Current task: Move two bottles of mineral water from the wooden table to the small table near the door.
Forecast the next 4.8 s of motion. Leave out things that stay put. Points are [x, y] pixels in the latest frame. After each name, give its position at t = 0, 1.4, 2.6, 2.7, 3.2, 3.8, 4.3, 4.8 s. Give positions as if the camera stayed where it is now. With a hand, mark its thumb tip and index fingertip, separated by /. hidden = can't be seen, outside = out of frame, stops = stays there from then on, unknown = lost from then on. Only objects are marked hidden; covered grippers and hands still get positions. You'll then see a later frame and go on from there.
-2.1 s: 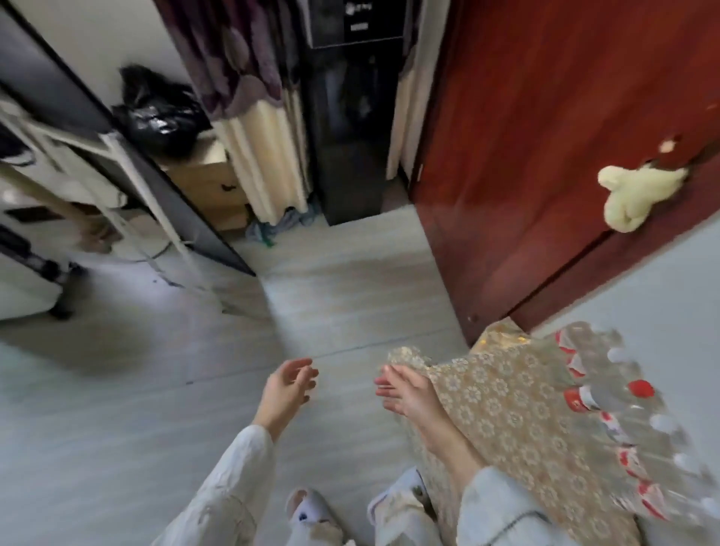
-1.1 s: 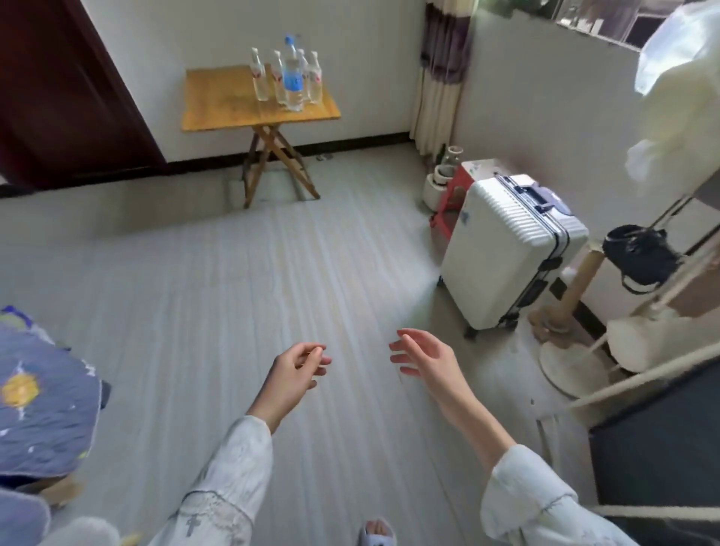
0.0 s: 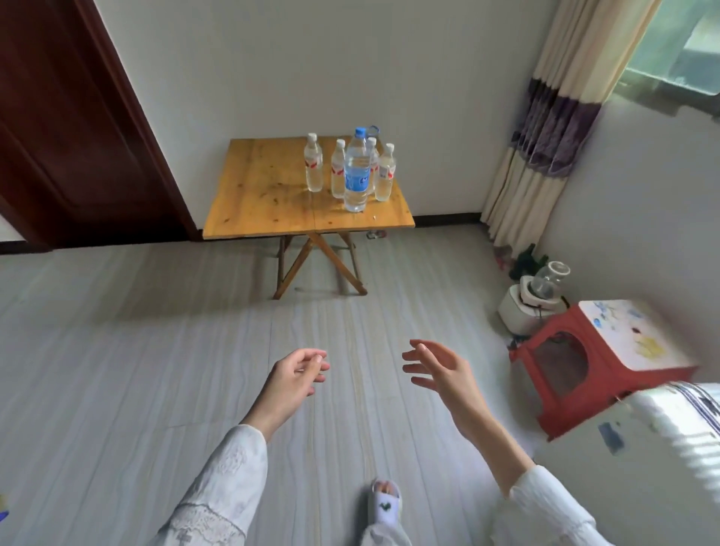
small white-capped water bottle: [371, 164] [371, 164] [390, 131] [401, 115] [451, 137] [502, 377] outside hidden
small white-capped water bottle: [386, 175] [386, 175] [409, 147] [415, 136] [458, 158] [421, 434] outside hidden
left hand: [317, 353]/[327, 352] [345, 120]/[349, 118] [394, 108]/[396, 105] [405, 90]/[408, 89] [468, 96]/[476, 96] [554, 342]/[584, 353] unknown
right hand: [418, 344]/[407, 341] [397, 138]/[394, 142] [412, 123]/[416, 123] [418, 109]/[422, 110] [465, 113]/[477, 124] [459, 384]/[474, 410] unknown

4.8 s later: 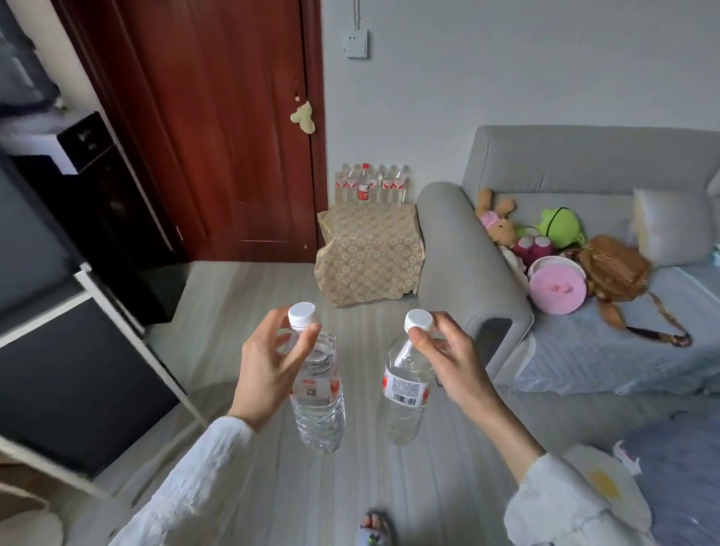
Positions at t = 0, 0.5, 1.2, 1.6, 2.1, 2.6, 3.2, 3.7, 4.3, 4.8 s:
small white-capped water bottle: [315, 379] [334, 227] [328, 159] [339, 158] [340, 183] [341, 188] [341, 191] [341, 191] hidden hidden
small white-capped water bottle: [407, 379] [391, 228] [363, 163] [364, 158] [358, 182] [353, 186] [355, 188] [355, 188] hidden hidden
left hand: [323, 321]/[315, 318] [337, 185]/[335, 184] [332, 130]/[330, 130] [342, 139]/[339, 134] [343, 167]/[339, 165] [344, 173]/[340, 171] [344, 175]/[335, 173] [325, 185]/[322, 189] [316, 254]/[312, 257] [452, 382]/[430, 382]
right hand: [408, 328]/[407, 327] [389, 193]/[389, 193] [360, 142]/[362, 139] [360, 141]/[364, 140] [355, 169]/[356, 168] [351, 173]/[352, 172] [355, 175]/[359, 176] [345, 174]/[343, 179] [302, 229]/[299, 229] [339, 343]/[345, 351]

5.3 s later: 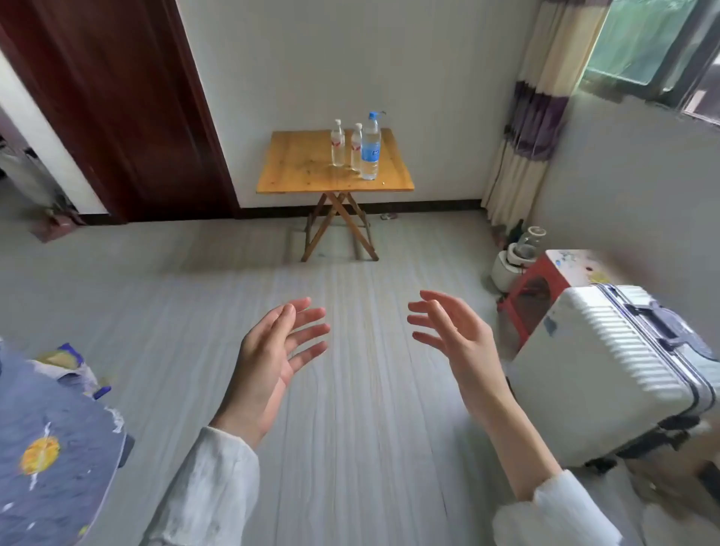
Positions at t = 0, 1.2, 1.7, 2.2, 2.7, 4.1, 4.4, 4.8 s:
small water bottle with red label: [338, 144] [338, 144] [338, 144] [338, 144] [341, 143] [385, 143] [418, 171] [488, 250]
small water bottle with red label: [357, 149] [357, 149] [357, 149] [357, 149] [358, 147] [387, 155] [411, 190] [462, 275]
left hand: [291, 308]/[313, 302] [301, 119]/[309, 121] [311, 114]/[317, 117] [325, 115]/[327, 118] [340, 120]/[344, 125] [386, 100]/[397, 117] [423, 117]/[436, 142] [516, 185]/[518, 215]
right hand: [428, 303]/[416, 294] [354, 115]/[350, 114] [352, 110]/[350, 111] [354, 122]/[360, 122] [356, 128]/[361, 130] [389, 119]/[398, 125] [413, 140]/[430, 157] [482, 214]/[494, 231]

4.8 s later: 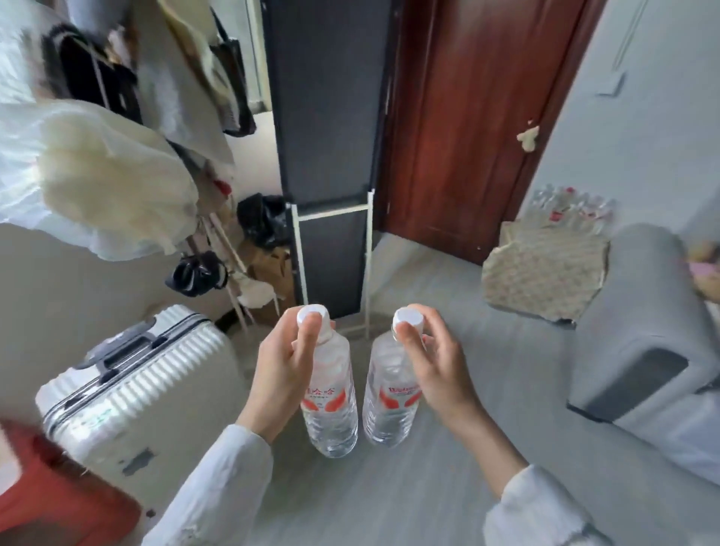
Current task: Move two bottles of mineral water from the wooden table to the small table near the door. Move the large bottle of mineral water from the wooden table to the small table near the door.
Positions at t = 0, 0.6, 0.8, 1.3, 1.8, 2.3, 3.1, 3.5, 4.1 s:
small water bottle with red label: [326, 385] [480, 247] [511, 222] [533, 183] [561, 162] [583, 167] [566, 205] [564, 212] [565, 204]
small water bottle with red label: [394, 381] [535, 260] [565, 233] [573, 191] [595, 170] [609, 177] [579, 211] [577, 213] [578, 204]
left hand: [313, 315]/[328, 321] [504, 185]/[502, 204] [532, 164]/[530, 182] [551, 137]/[551, 149] [580, 124]/[579, 133] [600, 136]/[597, 141] [580, 180]/[574, 189] [576, 193]/[572, 195] [573, 186]/[570, 185]
right hand: [398, 324]/[395, 316] [554, 205]/[548, 210] [582, 181]/[577, 187] [587, 149]/[587, 153] [606, 135]/[606, 140] [615, 152]/[619, 150] [583, 194]/[586, 194] [581, 196]/[582, 199] [585, 187]/[587, 187]

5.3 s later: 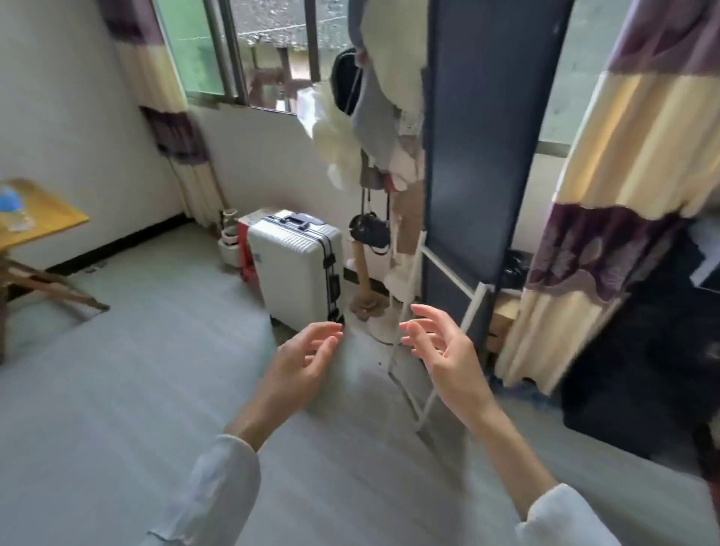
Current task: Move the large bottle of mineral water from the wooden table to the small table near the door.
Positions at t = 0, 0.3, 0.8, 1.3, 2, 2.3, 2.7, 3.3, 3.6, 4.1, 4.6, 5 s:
large water bottle with blue cap and handle: [11, 206] [11, 206] [11, 206] [11, 206] [11, 206] [11, 206] [11, 206] [12, 198] [18, 200] [27, 186] [64, 168] [103, 183]
left hand: [337, 339]/[349, 329] [178, 303]/[186, 290] [55, 239]/[63, 229] outside outside outside outside outside outside outside/[2, 161] [23, 139]/[41, 140] [49, 146]/[78, 148]
right hand: [406, 324]/[405, 306] [238, 269]/[237, 253] [110, 210]/[106, 204] [24, 174]/[22, 171] outside outside outside/[6, 173] outside/[8, 176] [4, 180]/[14, 177] [5, 166]/[20, 161] [31, 147]/[55, 142] [58, 158]/[95, 159]

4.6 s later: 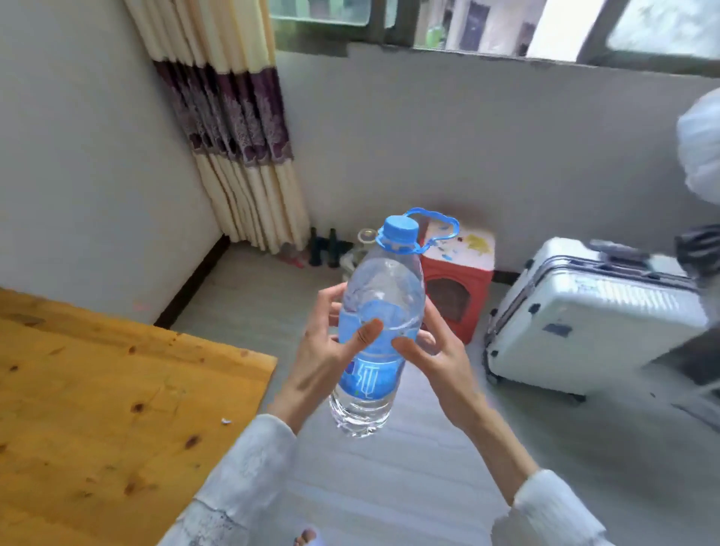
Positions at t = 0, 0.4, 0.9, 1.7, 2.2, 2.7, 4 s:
large water bottle with blue cap and handle: [378, 332] outside outside hidden hidden hidden hidden
left hand: [380, 328]/[362, 288] outside outside unknown
right hand: [390, 341]/[404, 284] outside outside unknown

